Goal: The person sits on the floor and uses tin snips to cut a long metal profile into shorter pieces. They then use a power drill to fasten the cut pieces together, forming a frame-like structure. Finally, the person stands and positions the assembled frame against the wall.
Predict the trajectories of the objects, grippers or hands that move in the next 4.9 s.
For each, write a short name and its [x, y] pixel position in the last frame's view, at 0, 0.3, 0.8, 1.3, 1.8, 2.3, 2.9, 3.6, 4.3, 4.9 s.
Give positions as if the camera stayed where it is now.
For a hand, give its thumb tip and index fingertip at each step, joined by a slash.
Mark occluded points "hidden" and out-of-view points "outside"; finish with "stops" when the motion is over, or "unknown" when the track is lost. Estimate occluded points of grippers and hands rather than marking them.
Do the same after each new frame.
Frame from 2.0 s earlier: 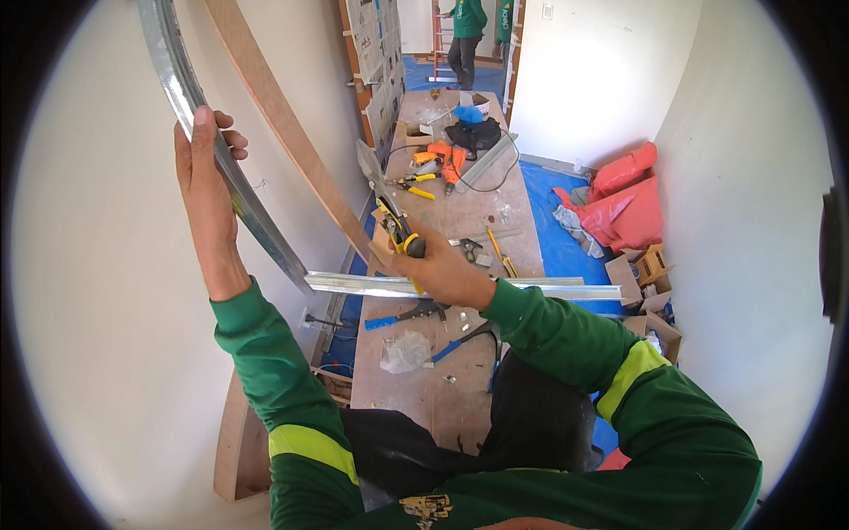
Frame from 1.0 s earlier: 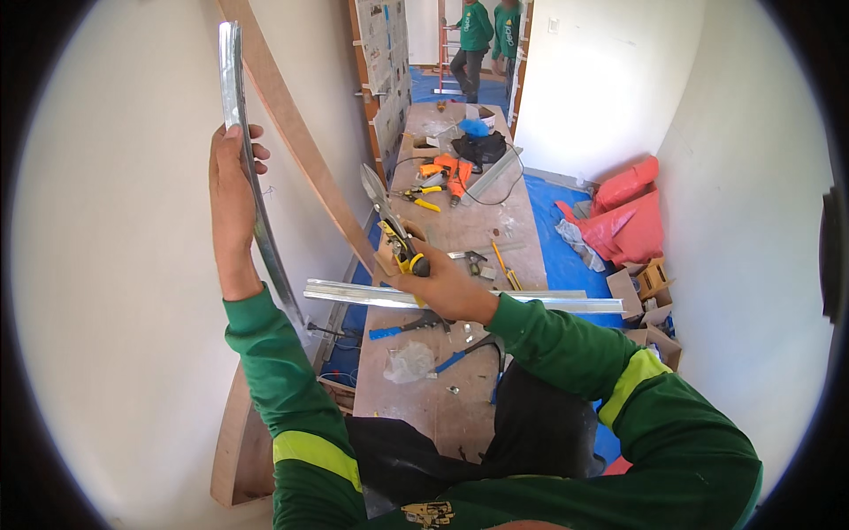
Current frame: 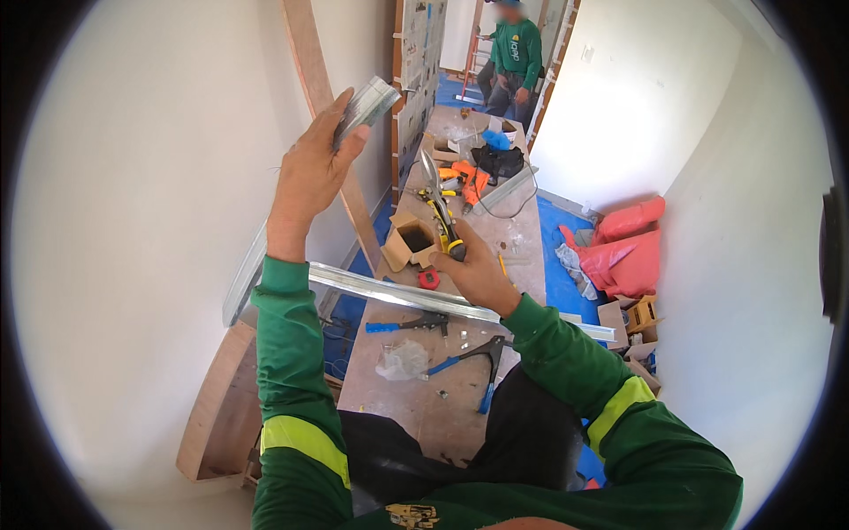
short silver metal profile: [348, 126] [270, 234] [279, 239] [290, 239] [299, 231] [294, 247] [299, 182] [402, 152] [449, 168] [449, 196]
yellow-handled tin snips: [443, 219] [442, 217] [449, 211] [454, 211] [453, 210] [460, 207] [496, 242] [564, 286] [570, 298] [574, 300]
left hand: [370, 125]/[349, 95] [386, 133]/[364, 113] [419, 153]/[387, 141] [431, 154]/[397, 155] [431, 157]/[397, 150] [431, 165]/[402, 158] [370, 174]/[391, 145] [475, 203]/[501, 198] [497, 231]/[523, 232] [495, 248]/[516, 246]
right hand: [435, 257]/[439, 229] [430, 254]/[443, 217] [438, 249]/[453, 209] [435, 245]/[456, 203] [437, 245]/[452, 209] [446, 240]/[456, 229] [502, 289]/[499, 242] [574, 328]/[568, 287] [587, 328]/[577, 301] [595, 321]/[592, 299]

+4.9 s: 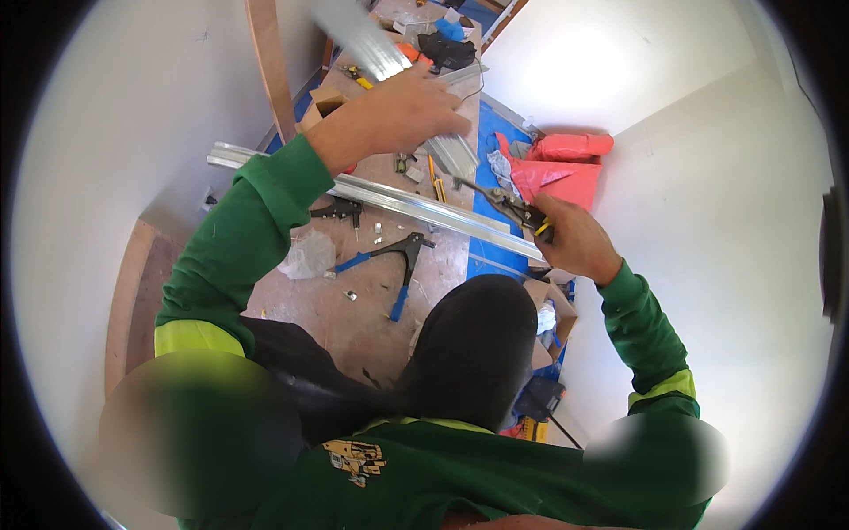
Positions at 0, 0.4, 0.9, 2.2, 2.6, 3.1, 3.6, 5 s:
short silver metal profile: [381, 60] [309, 65] [258, 56] [233, 80] [261, 55] [253, 60] [253, 59] [227, 121]
yellow-handled tin snips: [515, 208] [558, 102] [555, 56] [494, 4] [505, 34] [512, 21] [505, 25] [423, 35]
left hand: [427, 128]/[455, 130] [432, 88]/[463, 44] [427, 46]/outside [364, 15]/outside [382, 25]/outside [383, 32]/outside [385, 28]/outside [378, 54]/[382, 7]
right hand: [535, 237]/[536, 211] [522, 118]/[519, 111] [505, 67]/[513, 53] [432, 4]/[453, 0] [471, 25]/[464, 24] [455, 28]/[475, 26] [448, 27]/[464, 24] [411, 60]/[439, 14]

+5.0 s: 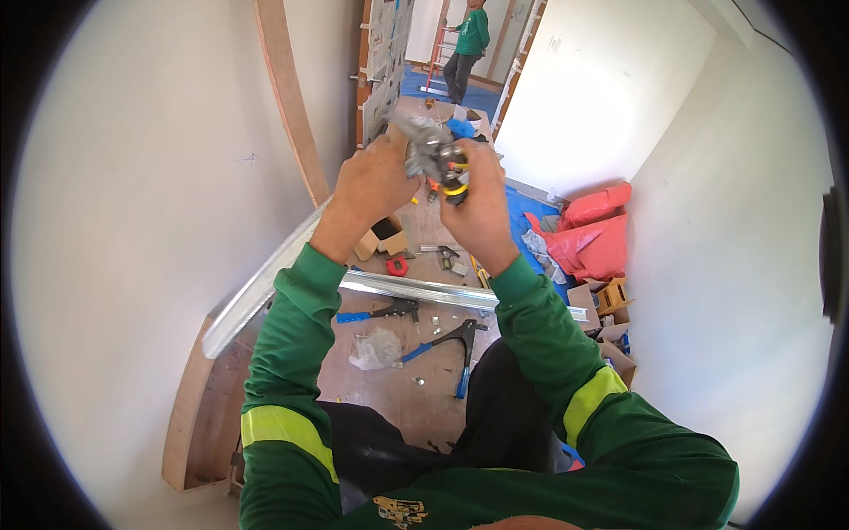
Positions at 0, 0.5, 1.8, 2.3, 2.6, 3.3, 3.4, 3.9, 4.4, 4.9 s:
short silver metal profile: [302, 238] [325, 213] [304, 245] [429, 162] [313, 247] [412, 152] [290, 206] [469, 96] [424, 110] [306, 125]
yellow-handled tin snips: [444, 162] [502, 145] [497, 151] [490, 143] [505, 142] [507, 135] [502, 146] [524, 133] [469, 159] [407, 258]
left hand: [413, 176]/[407, 137] [428, 167]/[425, 111] [432, 193]/[426, 142] [434, 192]/[421, 157] [432, 195]/[424, 151] [425, 184]/[430, 119] [425, 184]/[448, 114] [487, 209]/[516, 204] [445, 137]/[442, 134] [319, 105]/[328, 101]
right hand: [440, 182]/[452, 144] [463, 153]/[470, 150] [465, 160]/[466, 156] [457, 159]/[473, 137] [468, 167]/[483, 148] [469, 146]/[478, 149] [493, 136]/[473, 153] [503, 157]/[493, 144] [433, 189]/[431, 172] [418, 289]/[404, 245]

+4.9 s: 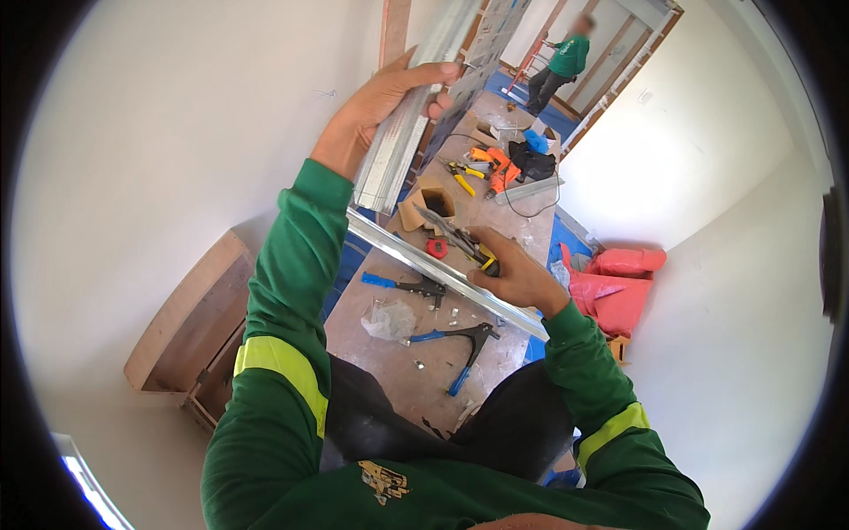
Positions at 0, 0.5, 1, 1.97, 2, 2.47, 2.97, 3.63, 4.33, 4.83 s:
short silver metal profile: [427, 79] [491, 108] [495, 120] [423, 20] [417, 16] outside outside outside outside [370, 6]
yellow-handled tin snips: [467, 244] [447, 257] [451, 259] [507, 236] [506, 235] [500, 215] [510, 212] [510, 209] [510, 209] [490, 212]
left hand: [452, 66]/[452, 67] [508, 126]/[515, 109] [520, 139]/[524, 122] [465, 44]/outside [458, 35]/outside outside outside outside outside outside
right hand: [468, 277]/[467, 231] [462, 290]/[452, 237] [468, 282]/[463, 250] [473, 270]/[471, 223] [470, 272]/[468, 225] [442, 264]/[448, 220] [443, 249]/[455, 211] [443, 244]/[454, 209] [445, 242]/[455, 209] [444, 242]/[450, 232]

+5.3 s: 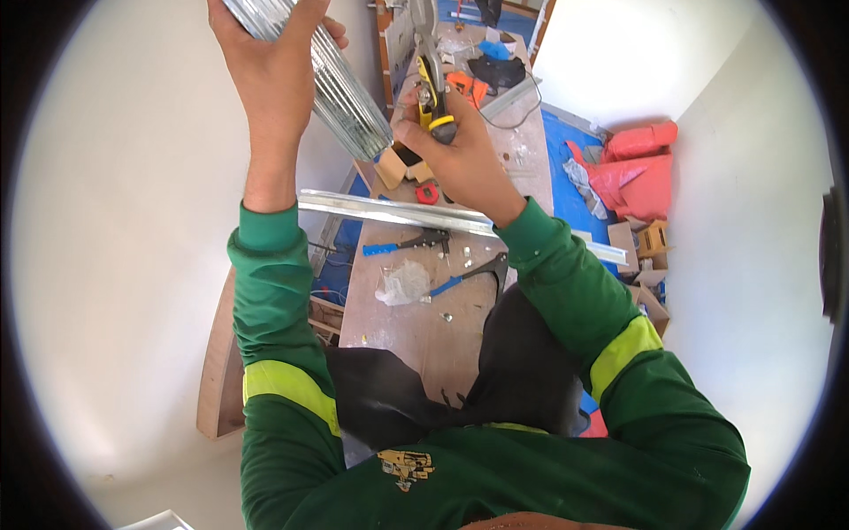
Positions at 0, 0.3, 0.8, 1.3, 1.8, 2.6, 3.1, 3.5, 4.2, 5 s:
short silver metal profile: [272, 16] [384, 104] [270, 164] [410, 173] [399, 299] [417, 324] [410, 312] stops
yellow-handled tin snips: [431, 86] [441, 105] [497, 213] [448, 377] [461, 364] stops
orange corded power drill: [471, 89] [471, 89] [471, 89] [471, 89] [471, 89] [471, 89] [471, 89] [471, 89] [469, 110] [466, 91]
left hand: outside [395, 3]/outside [305, 23]/outside [363, 215]/[368, 167] [363, 321]/[373, 293] [389, 342]/[399, 318] [441, 272]/[440, 265] [449, 266]/[447, 257] [460, 279]/[457, 259] [460, 275]/[457, 257]
right hand: [398, 130]/[407, 109] [415, 139]/[418, 129] [493, 243]/[502, 219] [473, 324]/[476, 311] [532, 276]/[536, 271] [503, 289]/[509, 287] [517, 213]/[521, 210] [475, 152]/[482, 151] [450, 125]/[459, 126] [473, 108]/[471, 118]

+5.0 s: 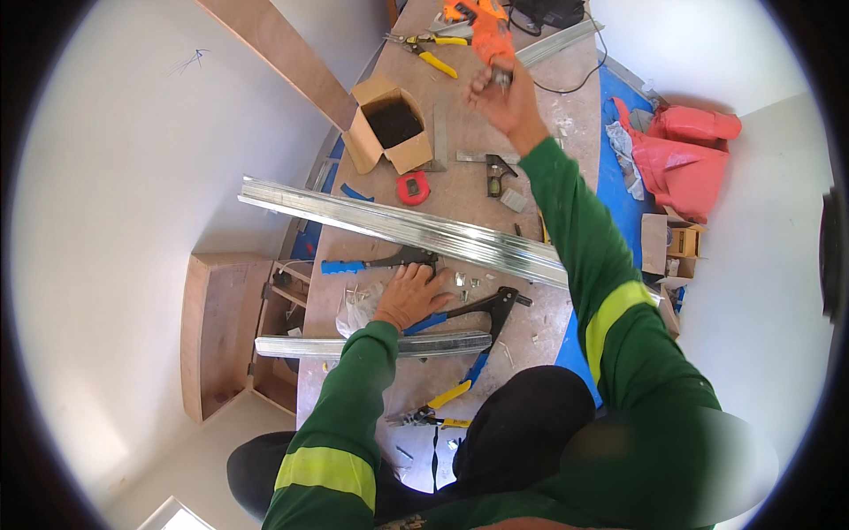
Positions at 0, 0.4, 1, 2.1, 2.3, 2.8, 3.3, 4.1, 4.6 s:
short silver metal profile: [378, 346] [378, 346] [378, 346] [378, 346] [378, 346] [369, 342] [376, 377] [353, 371] [362, 372]
orange corded power drill: [491, 33] [700, 241] hidden [581, 440] [614, 414] [480, 470] [451, 467] [425, 442] [422, 417]
right hand: [502, 58]/[497, 73] [661, 241]/[635, 254] [720, 450]/[695, 419] [602, 360]/[592, 301] [625, 354]/[614, 300] [568, 410]/[543, 366] [546, 421]/[520, 376] [518, 404]/[512, 359] [514, 390]/[509, 349]

